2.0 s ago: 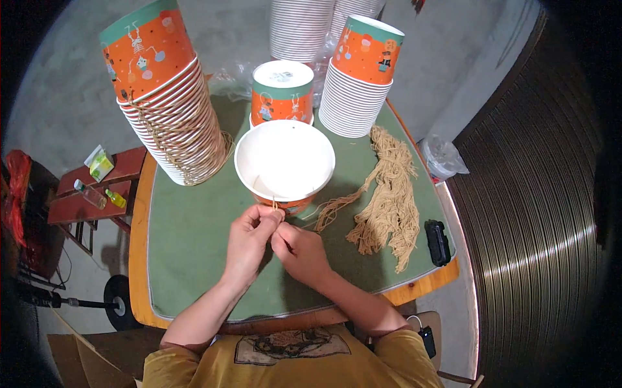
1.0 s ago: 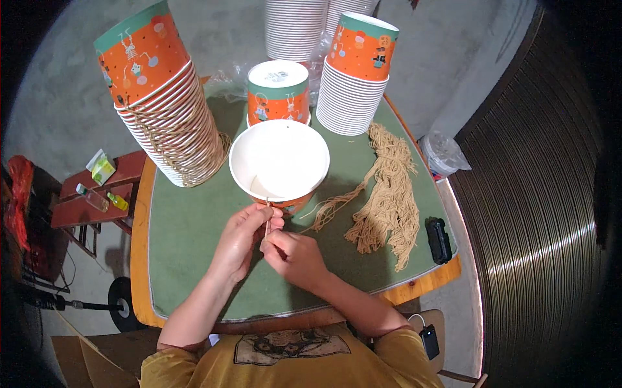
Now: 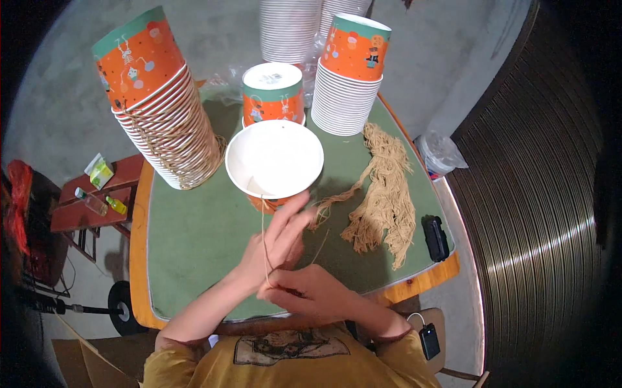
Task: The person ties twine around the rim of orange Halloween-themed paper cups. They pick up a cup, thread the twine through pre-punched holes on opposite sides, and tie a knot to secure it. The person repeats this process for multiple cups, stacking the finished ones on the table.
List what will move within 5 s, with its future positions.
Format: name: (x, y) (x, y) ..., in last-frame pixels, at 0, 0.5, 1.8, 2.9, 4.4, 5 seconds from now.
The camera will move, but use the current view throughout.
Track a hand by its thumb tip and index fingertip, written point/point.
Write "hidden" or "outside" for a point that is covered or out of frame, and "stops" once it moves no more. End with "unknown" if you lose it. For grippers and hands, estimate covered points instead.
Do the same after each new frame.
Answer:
orange Halloween paper cup: (275, 166) (266, 191) (227, 195) (227, 195) (224, 193) (232, 206)
piece of tan twine: (266, 272) (342, 270) (295, 199) (277, 187) (272, 180) (243, 251)
left hand: (298, 238)/(307, 208) (234, 202)/(217, 199) (259, 260)/(256, 265) (249, 260)/(242, 253) (248, 227)/(246, 226) (260, 242)/(256, 241)
right hand: (269, 295)/(268, 290) (353, 227)/(335, 246) (310, 212)/(302, 220) (266, 253)/(272, 249) (256, 237)/(264, 235) (273, 241)/(284, 255)

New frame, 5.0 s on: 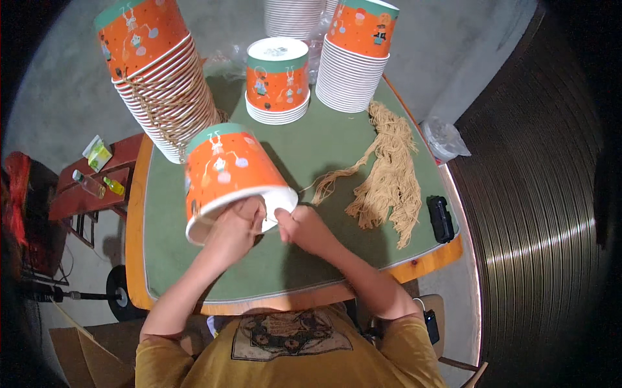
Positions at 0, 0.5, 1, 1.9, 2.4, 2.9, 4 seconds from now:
orange Halloween paper cup: (233, 180) (234, 185) (233, 184) (245, 177) (244, 174) (248, 167) (248, 167)
piece of tan twine: (243, 226) (248, 220) (244, 215) (241, 191) (260, 194) (280, 196) (281, 205)
left hand: (262, 217)/(257, 216) (267, 205)/(269, 212) (268, 211)/(270, 213) (271, 218)/(270, 215) (270, 224)/(268, 221) (282, 201)/(282, 198) (283, 201)/(284, 203)
right hand: (275, 216)/(285, 231) (276, 213)/(284, 229) (275, 218)/(281, 224) (239, 194)/(237, 190) (242, 193)/(238, 191) (287, 204)/(283, 193) (286, 212)/(289, 209)

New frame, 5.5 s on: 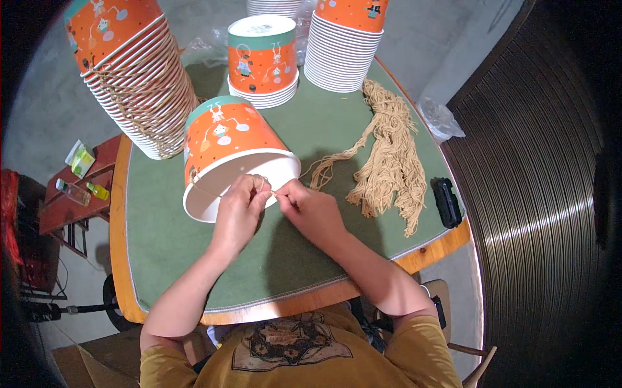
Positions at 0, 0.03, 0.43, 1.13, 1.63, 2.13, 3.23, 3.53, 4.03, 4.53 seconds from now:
piece of tan twine: (266, 189) (266, 189) (260, 183) (261, 191) (261, 196) (262, 198) (265, 190) (261, 191) (226, 191) (227, 196)
left hand: (267, 194)/(261, 192) (266, 193)/(260, 193) (257, 181)/(249, 183) (259, 191)/(258, 190) (252, 203)/(254, 199) (259, 214)/(253, 198) (264, 183)/(262, 188) (264, 188)/(261, 191) (269, 191)/(262, 193) (268, 209)/(262, 201)
right hand: (281, 197)/(286, 195) (281, 198)/(286, 195) (281, 209)/(287, 204) (279, 213)/(286, 207) (277, 214)/(284, 206) (277, 215)/(284, 205) (275, 216)/(282, 207) (275, 215)/(278, 205) (281, 213)/(278, 202) (276, 208)/(276, 192)

